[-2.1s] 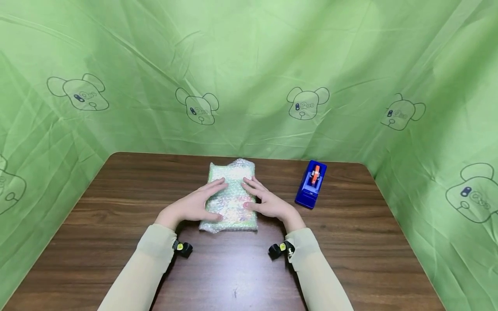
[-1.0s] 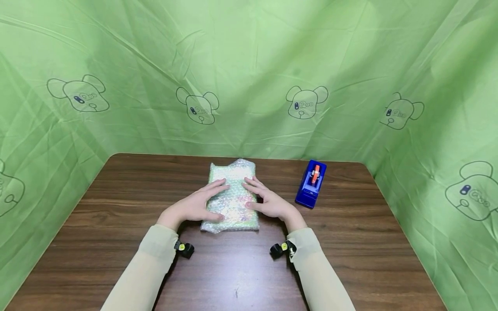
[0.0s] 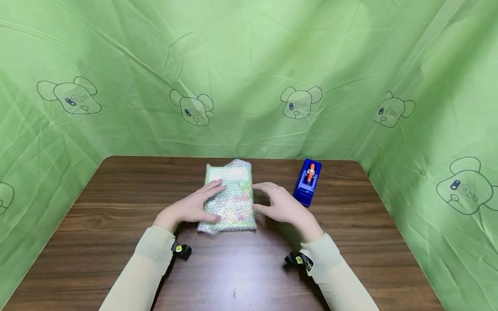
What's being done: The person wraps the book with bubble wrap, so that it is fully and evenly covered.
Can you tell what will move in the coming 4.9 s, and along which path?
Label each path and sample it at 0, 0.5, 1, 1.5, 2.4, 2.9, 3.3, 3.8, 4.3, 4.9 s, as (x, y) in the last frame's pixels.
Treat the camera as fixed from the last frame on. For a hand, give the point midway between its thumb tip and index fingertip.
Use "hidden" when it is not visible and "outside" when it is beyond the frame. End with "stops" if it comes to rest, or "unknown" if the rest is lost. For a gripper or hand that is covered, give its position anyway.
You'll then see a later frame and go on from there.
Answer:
right hand: (251, 196) (270, 185) (298, 174) (315, 177) (310, 190) (307, 191) (308, 191) (309, 191) stops

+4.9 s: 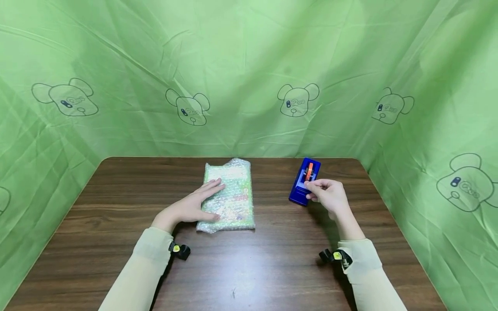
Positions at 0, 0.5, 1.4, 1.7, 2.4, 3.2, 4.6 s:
strip of clear adhesive tape: hidden (305, 188) (302, 194) (303, 194) (303, 196) (302, 197) (303, 201)
right hand: (306, 186) (305, 195) (300, 202) (301, 203) (301, 202) (302, 203) (305, 206)

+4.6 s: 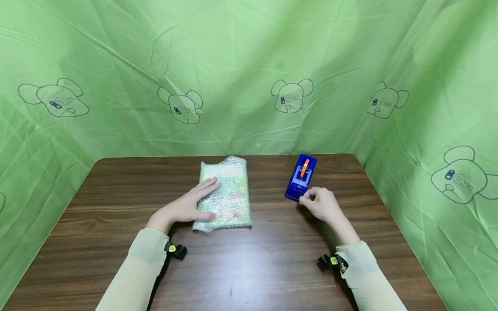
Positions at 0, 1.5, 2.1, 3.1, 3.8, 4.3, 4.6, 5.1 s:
strip of clear adhesive tape: (300, 198) (300, 201) (294, 201) (285, 203) (283, 204) (282, 204) (283, 205) (286, 202)
right hand: (302, 203) (301, 206) (297, 204) (287, 207) (282, 207) stops

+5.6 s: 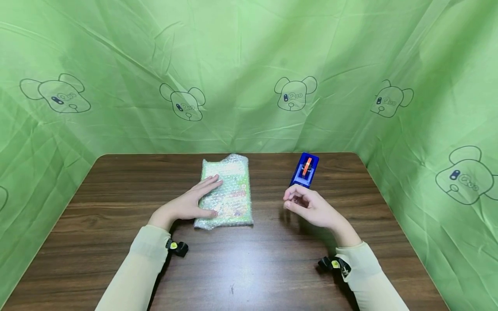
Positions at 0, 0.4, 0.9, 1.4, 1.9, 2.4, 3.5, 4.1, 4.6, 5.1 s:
strip of clear adhesive tape: (286, 200) (286, 197) (280, 193) (252, 180) (236, 177) (233, 176) (230, 178) (230, 181) (234, 183) (236, 183)
right hand: (286, 205) (288, 200) (281, 196) (252, 184) (236, 179) (232, 177) (230, 183) (231, 187) (237, 184) (243, 182)

